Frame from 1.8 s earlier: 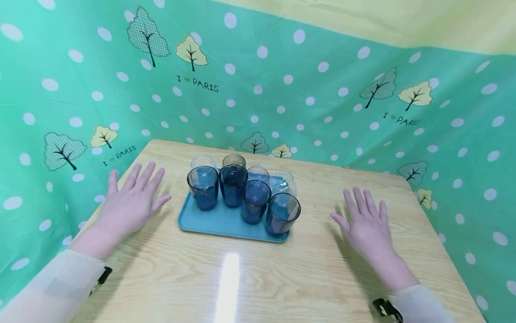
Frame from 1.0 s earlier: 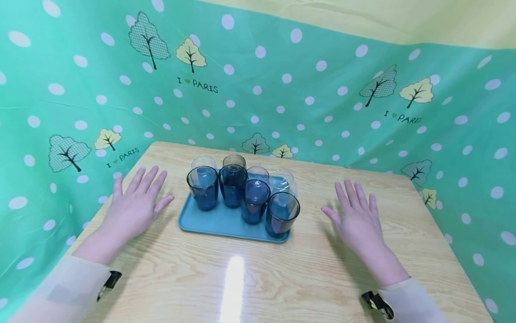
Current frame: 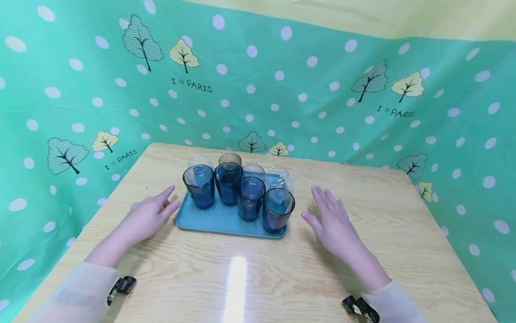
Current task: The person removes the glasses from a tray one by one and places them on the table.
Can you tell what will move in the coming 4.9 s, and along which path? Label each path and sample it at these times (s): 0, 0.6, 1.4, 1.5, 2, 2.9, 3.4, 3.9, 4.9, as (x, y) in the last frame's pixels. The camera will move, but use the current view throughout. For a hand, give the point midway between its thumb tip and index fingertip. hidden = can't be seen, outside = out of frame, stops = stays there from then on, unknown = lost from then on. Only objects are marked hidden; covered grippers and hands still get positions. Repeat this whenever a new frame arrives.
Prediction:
blue plastic tray: (231, 212) (231, 212) (235, 209) (236, 208) (243, 204) (249, 199) stops
dark tinted glass: (277, 209) (277, 209) (277, 209) (277, 209) (287, 202) (293, 198) (293, 198) (295, 197) (332, 180)
left hand: (171, 195) (179, 203) (181, 201) (182, 201) (189, 198) (195, 194) stops
right hand: (307, 201) (296, 203) (293, 202) (292, 202) (292, 197) (290, 189) (291, 189) (293, 187) (335, 169)

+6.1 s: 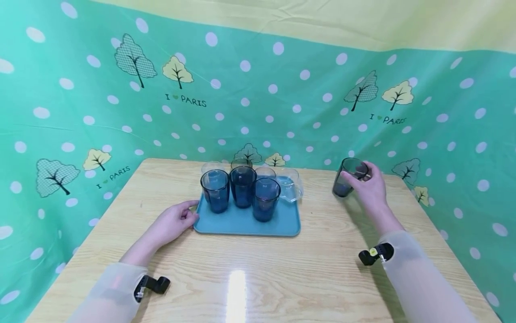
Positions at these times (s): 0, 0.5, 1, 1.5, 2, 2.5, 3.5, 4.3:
right hand: (354, 166) (352, 166) (352, 166) (354, 164) (345, 158) (304, 168) (263, 187) (261, 191)

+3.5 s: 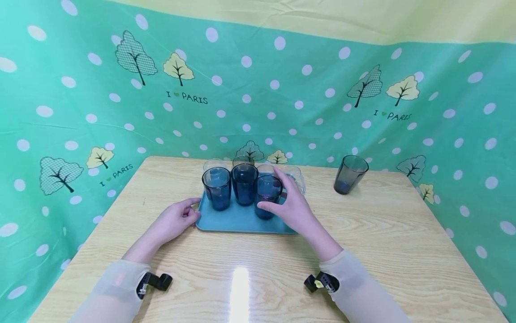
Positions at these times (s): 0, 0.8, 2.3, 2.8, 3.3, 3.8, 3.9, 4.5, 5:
dark tinted glass: (268, 196) (268, 197) (329, 200) (356, 194) (374, 190) (380, 185) (380, 184) (375, 180) (373, 179)
right hand: (264, 185) (263, 189) (328, 191) (358, 183) (379, 177) (388, 172) (388, 171) (383, 168) (381, 167)

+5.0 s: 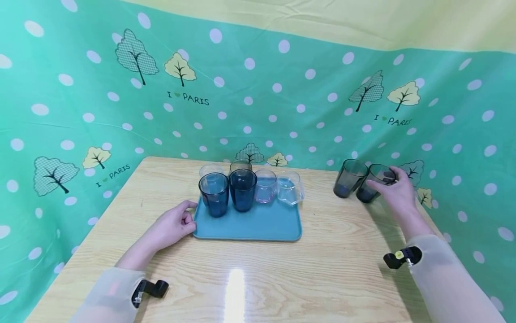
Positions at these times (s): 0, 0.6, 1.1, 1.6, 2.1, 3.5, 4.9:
right hand: (381, 171) (387, 164) (351, 153) (284, 163) (244, 176) unknown

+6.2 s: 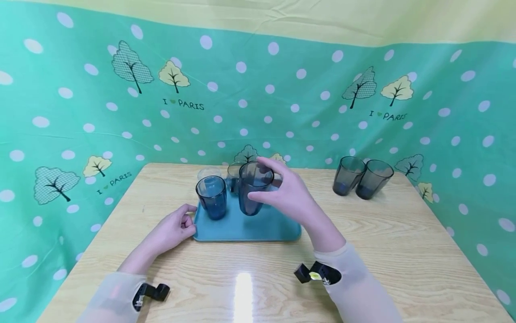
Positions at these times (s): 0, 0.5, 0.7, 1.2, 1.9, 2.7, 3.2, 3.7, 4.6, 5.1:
dark tinted glass: (255, 188) (288, 166) (302, 160) (319, 157) (322, 163) (319, 169) stops
right hand: (250, 175) (290, 155) (304, 148) (322, 144) (326, 151) (320, 158) (319, 160) (319, 162) (320, 162) (321, 158)

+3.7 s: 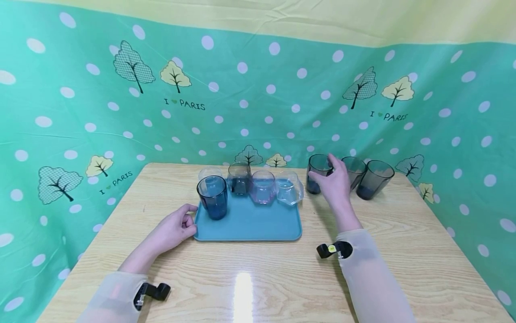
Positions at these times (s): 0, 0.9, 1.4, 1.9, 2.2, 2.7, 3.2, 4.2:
right hand: (320, 162) (321, 162) (321, 158) (285, 153) (246, 161) (214, 177) (208, 184) (207, 187)

